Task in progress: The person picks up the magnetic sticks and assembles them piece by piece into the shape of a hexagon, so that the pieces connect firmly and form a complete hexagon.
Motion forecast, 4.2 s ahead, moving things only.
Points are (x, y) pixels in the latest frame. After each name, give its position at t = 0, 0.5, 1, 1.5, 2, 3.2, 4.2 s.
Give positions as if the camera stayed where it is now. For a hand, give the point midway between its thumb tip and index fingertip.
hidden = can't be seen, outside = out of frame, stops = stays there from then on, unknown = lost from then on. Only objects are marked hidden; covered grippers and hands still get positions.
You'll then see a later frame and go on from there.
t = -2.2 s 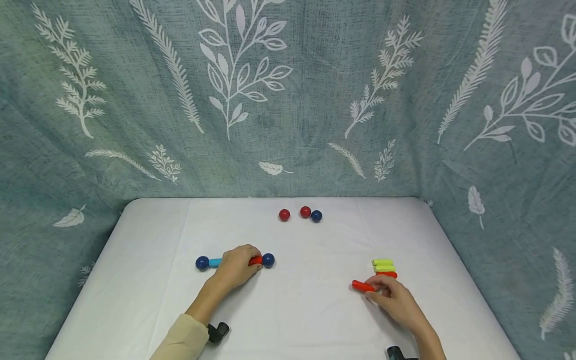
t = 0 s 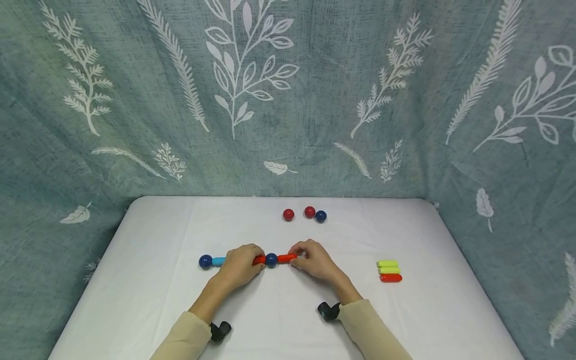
red magnetic stick: (287, 258) (275, 263) stops
dark blue magnetic ball: (320, 216) (320, 216) (320, 216) (320, 216) (320, 216) (321, 217) (307, 245)
right hand: (296, 256) (285, 260) (285, 261) (285, 260) (303, 244) (327, 215) (313, 242)

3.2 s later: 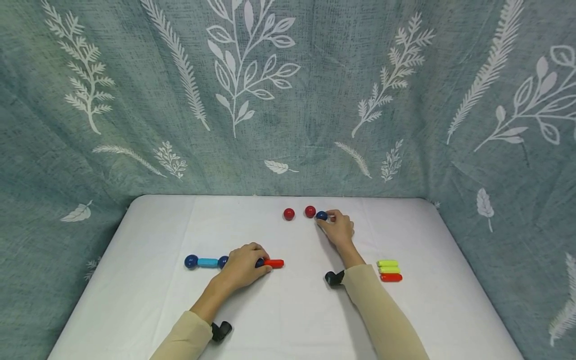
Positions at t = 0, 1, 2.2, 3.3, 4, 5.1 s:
dark blue magnetic ball: (321, 216) (307, 244) (291, 260) (289, 262) stops
left hand: (278, 261) (278, 261) (278, 260) (291, 260) stops
right hand: (328, 214) (313, 242) (298, 258) (296, 260) (319, 264) (385, 277)

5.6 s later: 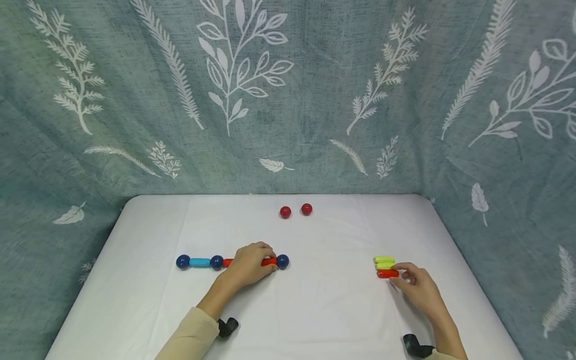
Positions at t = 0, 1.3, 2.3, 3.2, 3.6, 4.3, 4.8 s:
chain of magnetic sticks and blue balls: (217, 262) (216, 262) (216, 262) (216, 262) (215, 262) (205, 263) (204, 263)
red magnetic stick: (388, 273) (351, 271) (306, 260) (297, 261) (297, 262) (287, 263) (286, 263)
right hand: (394, 270) (356, 270) (314, 258) (306, 259) (305, 259) (296, 261) (299, 260)

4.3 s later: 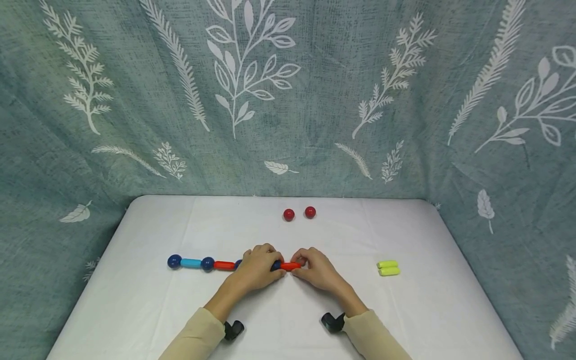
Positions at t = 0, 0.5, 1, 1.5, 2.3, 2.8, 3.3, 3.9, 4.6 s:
red magnetic ball: (310, 212) (310, 212) (310, 212) (310, 212) (310, 211) (310, 211) (314, 222) (314, 253) (307, 265)
right hand: (299, 264) (302, 263) (310, 262) (321, 234) (317, 211) (316, 211) (320, 221) (320, 253) (313, 264)

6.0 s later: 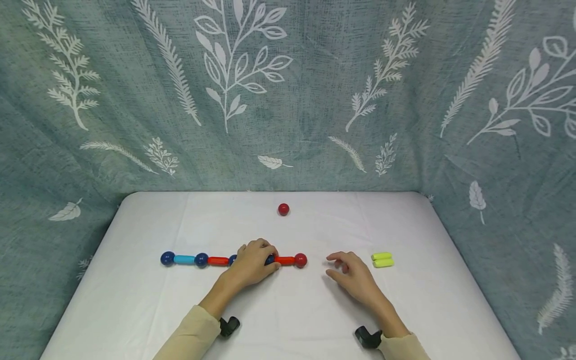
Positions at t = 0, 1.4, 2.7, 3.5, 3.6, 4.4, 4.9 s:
yellow magnetic stick: (383, 263) (383, 264) (339, 262) (323, 258) (321, 258) (316, 258) (315, 256)
left hand: (286, 259) (286, 259) (286, 259) (286, 259) (286, 259) (274, 257) (211, 255)
right hand: (332, 262) (388, 263) (346, 260) (330, 256) (328, 256) (322, 255) (321, 253)

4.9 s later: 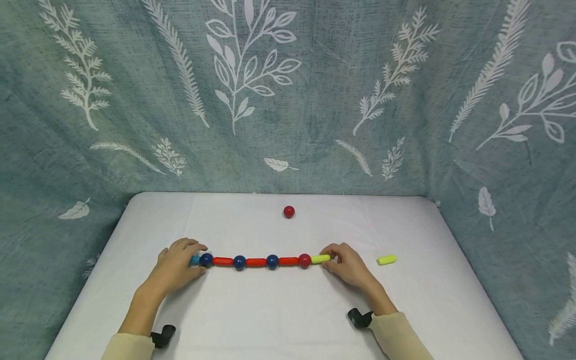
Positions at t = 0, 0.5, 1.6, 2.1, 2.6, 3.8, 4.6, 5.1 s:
chain of magnetic sticks and blue balls: (206, 260) (206, 261) (199, 257) (199, 258) (215, 255) (209, 257) (211, 299) (226, 304)
red magnetic stick: (256, 262) (256, 261) (249, 253) (249, 252) (241, 251) (234, 236) (227, 249) (228, 251)
dark blue magnetic ball: (273, 261) (272, 261) (265, 251) (264, 250) (257, 248) (246, 228) (235, 235) (232, 237)
red magnetic stick: (289, 261) (289, 260) (280, 249) (280, 247) (272, 246) (261, 231) (251, 235) (247, 235)
red magnetic ball: (304, 261) (304, 260) (296, 248) (295, 246) (288, 244) (274, 236) (265, 234) (262, 232)
yellow magnetic stick: (320, 259) (320, 258) (312, 250) (310, 247) (303, 246) (287, 243) (281, 236) (277, 233)
left hand: (216, 256) (202, 260) (201, 270) (204, 261) (232, 252) (218, 254) (225, 285) (239, 268)
right hand: (327, 257) (327, 255) (318, 249) (316, 245) (310, 245) (294, 242) (286, 236) (285, 233)

